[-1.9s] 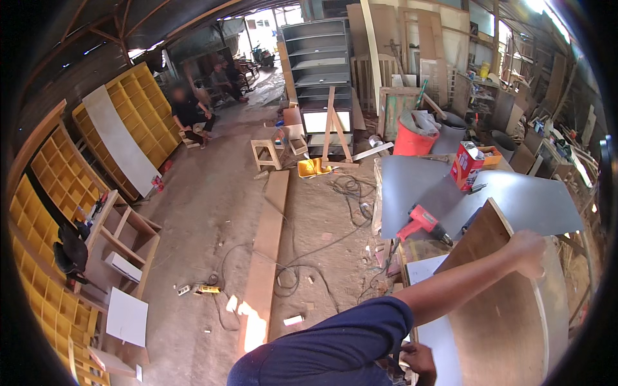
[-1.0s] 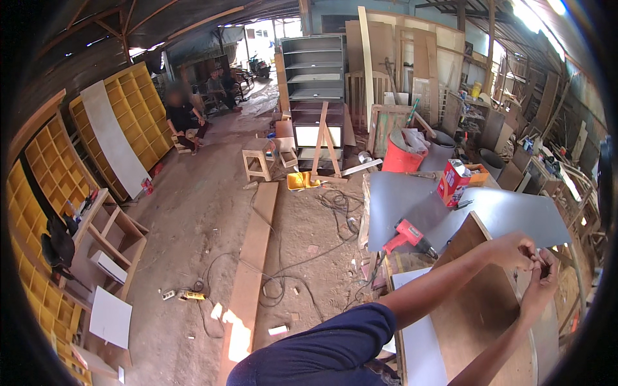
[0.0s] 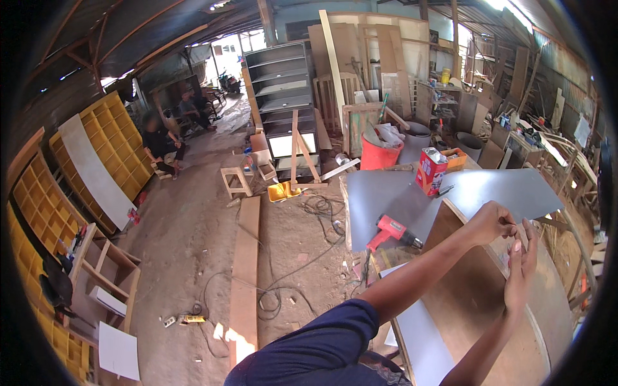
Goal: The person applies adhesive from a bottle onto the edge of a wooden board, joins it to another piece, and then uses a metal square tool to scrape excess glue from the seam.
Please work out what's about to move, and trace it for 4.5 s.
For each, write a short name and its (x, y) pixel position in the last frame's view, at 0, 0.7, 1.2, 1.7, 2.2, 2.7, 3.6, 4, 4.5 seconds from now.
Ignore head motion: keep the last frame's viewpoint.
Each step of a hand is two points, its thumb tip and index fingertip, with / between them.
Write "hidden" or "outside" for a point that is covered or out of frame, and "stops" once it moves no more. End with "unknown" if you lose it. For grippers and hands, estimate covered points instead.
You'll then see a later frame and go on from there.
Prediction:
large plywood panel with white laminate face: (473, 304) (475, 304) (475, 304) (476, 304) (477, 302) (478, 304) (519, 336) (521, 341) (508, 339)
left hand: (514, 230)/(512, 230) (512, 231)/(507, 230) (510, 224)/(504, 223) (513, 228)/(509, 221) (516, 245)/(513, 243) (515, 242)/(510, 240) (518, 232)/(513, 230) (513, 234)/(510, 233) (509, 234)/(508, 238)
right hand: (521, 242)/(527, 222) (521, 240)/(525, 222) (524, 242)/(527, 222) (535, 240)/(538, 221) (547, 240)/(540, 223) (545, 240)/(539, 224) (535, 234)/(534, 221) (533, 234)/(532, 226) (528, 235)/(527, 225)

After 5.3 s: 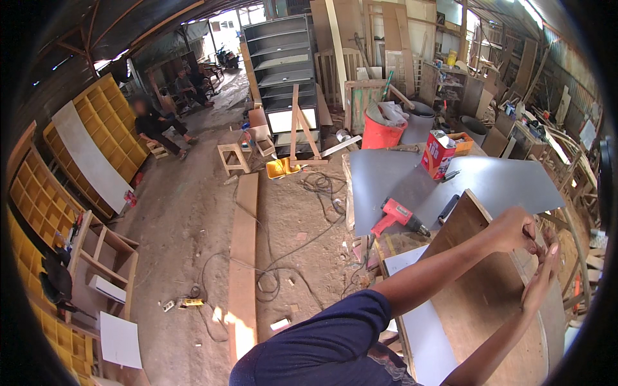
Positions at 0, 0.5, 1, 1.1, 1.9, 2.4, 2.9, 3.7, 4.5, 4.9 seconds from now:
large plywood panel with white laminate face: (488, 309) (485, 309) (514, 344) (519, 345) outside outside outside outside (494, 378) (490, 366)
left hand: (529, 247)/(527, 242) (530, 244)/(527, 233) (529, 248)/(531, 245) (527, 243)/(530, 242) (525, 257)/(511, 247) (505, 238)/(498, 231) (495, 223)/(484, 222) (505, 236)/(491, 237) (510, 243)/(493, 244) (517, 247)/(499, 247)
right hand: (557, 249)/(551, 231) (556, 247)/(552, 231) (560, 248)/(543, 231) (563, 247)/(548, 227) (534, 306)/(550, 297) unknown

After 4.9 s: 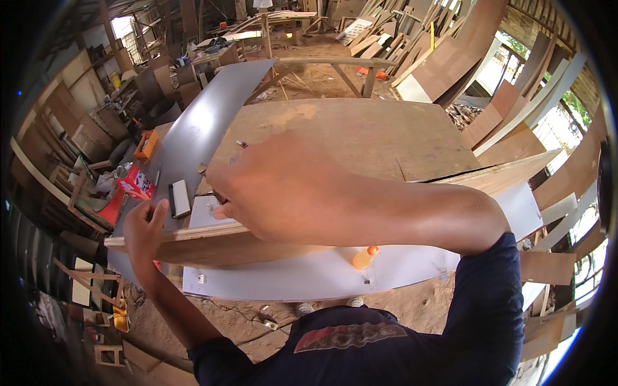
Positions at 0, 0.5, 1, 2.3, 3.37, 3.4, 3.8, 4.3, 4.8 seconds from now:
large plywood panel with white laminate face: (304, 249) (300, 254) (342, 218) (385, 219) (391, 224) (392, 225) (388, 224) (393, 215) (375, 225)
metal try square with dark handle: (221, 198) (267, 159) (358, 170) (523, 142) (546, 156) (547, 157) (552, 152) (544, 144) (481, 126)
left hand: (162, 201)/(157, 221) (163, 200)/(156, 209) (160, 197)/(153, 215) (148, 202)/(145, 221) (145, 220)/(142, 236) (145, 219)/(142, 235) (145, 216)/(142, 232) (144, 209)/(142, 225) (146, 201)/(143, 215)
right hand: (232, 200)/(248, 185) (190, 216)/(182, 201) (300, 149)/(339, 129) (527, 115)/(529, 127) (565, 115)/(566, 126) (567, 116)/(567, 127) (559, 120)/(563, 128) (535, 122)/(541, 126) (423, 144)/(441, 144)

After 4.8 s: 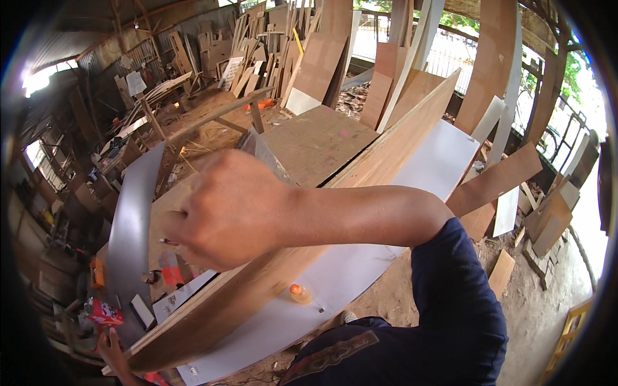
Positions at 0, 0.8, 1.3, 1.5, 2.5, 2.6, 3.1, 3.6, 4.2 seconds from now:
large plywood panel with white laminate face: (299, 259) (312, 238) (309, 238) (312, 240) (312, 236) (309, 237) (342, 211) (361, 204) (363, 200)
metal try square with dark handle: (263, 154) (452, 122) (438, 132) (444, 124) (433, 97) (429, 99) (433, 84) (433, 80) (429, 80)
left hand: (109, 328)/(114, 340) (119, 337)/(110, 325) (109, 331)/(116, 341) (121, 344)/(112, 331) (108, 330)/(115, 341) (106, 331)/(110, 338) (326, 221)/(286, 185) (322, 211)/(277, 174) (323, 210)/(282, 174)
right hand: (198, 226)/(210, 216) (508, 81)/(507, 101) (474, 89)/(482, 109) (481, 86)/(488, 105) (461, 40)/(468, 54) (457, 39)/(464, 54) (442, 27)/(451, 42) (441, 33)/(447, 45) (429, 39)/(437, 46)

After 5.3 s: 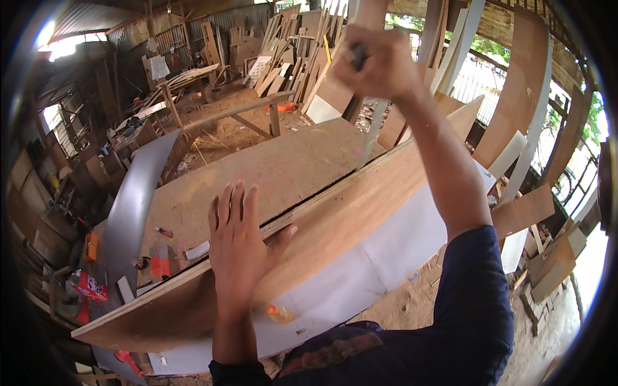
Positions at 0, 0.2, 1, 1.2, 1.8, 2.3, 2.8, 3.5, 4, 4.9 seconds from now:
large plywood panel with white laminate face: (319, 236) (322, 230) (303, 249) (305, 252) (293, 271) (278, 276) (288, 266) (294, 270) (284, 302) (266, 316)
metal try square with dark handle: (375, 121) (398, 120) (405, 128) (425, 107) (269, 232) (427, 148) (403, 269) (377, 275) (384, 309) (325, 343)
left hand: (289, 229)/(252, 189) (290, 234)/(255, 193) (293, 235)/(257, 193) (296, 238)/(259, 197) (293, 235)/(253, 194) (298, 236)/(256, 194) (296, 237)/(263, 195) (294, 245)/(268, 203) (272, 289)/(228, 260) (277, 292)/(238, 272)
right hand: (344, 60)/(350, 56) (379, 64)/(386, 63) (409, 63)/(415, 61) (431, 54)/(436, 52) (181, 189)/(185, 168) (542, 124)/(530, 134) (440, 278)/(426, 291) (427, 250)/(417, 266) (432, 273)/(428, 284) (276, 321)/(278, 298)

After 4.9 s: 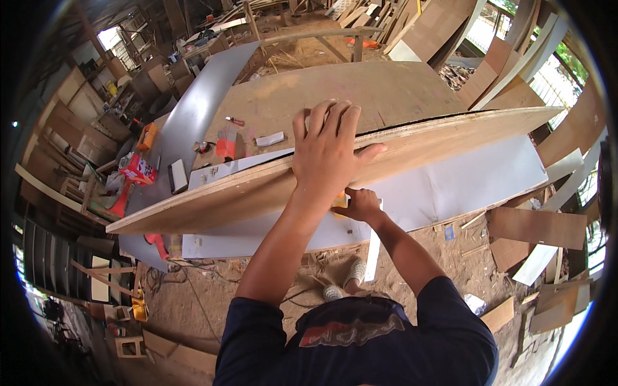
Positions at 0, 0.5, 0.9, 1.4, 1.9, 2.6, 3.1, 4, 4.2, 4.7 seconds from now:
large plywood panel with white laminate face: (362, 166) (376, 163) (376, 164) (363, 195) (371, 211) (378, 221) (374, 220) (385, 222) stops
metal try square with dark handle: (373, 249) (438, 260) (455, 237) (459, 248) (437, 283) (468, 318) (472, 245) (409, 138) (408, 140) (404, 141)
small plastic bottle with orange cap: (341, 204) (405, 209) (412, 191) (417, 214) (437, 254) (452, 292) (500, 191) (423, 110) stops
left hand: (377, 147)/(356, 112) (382, 152)/(367, 126) (377, 176)/(373, 174) (241, 278)/(236, 266) (263, 283)/(267, 279) (279, 286)/(284, 283) (285, 286)/(288, 284) (309, 323)/(308, 326) (308, 325)/(307, 326) (317, 315)/(316, 316)
right hand: (336, 212)/(343, 192) (401, 216)/(408, 200) (409, 198)/(413, 178) (418, 227)/(413, 207) (398, 271)/(392, 257) (448, 300)/(455, 289) (498, 188)/(506, 185) (422, 103)/(429, 107) (421, 106)/(430, 110) (432, 109)/(432, 121)

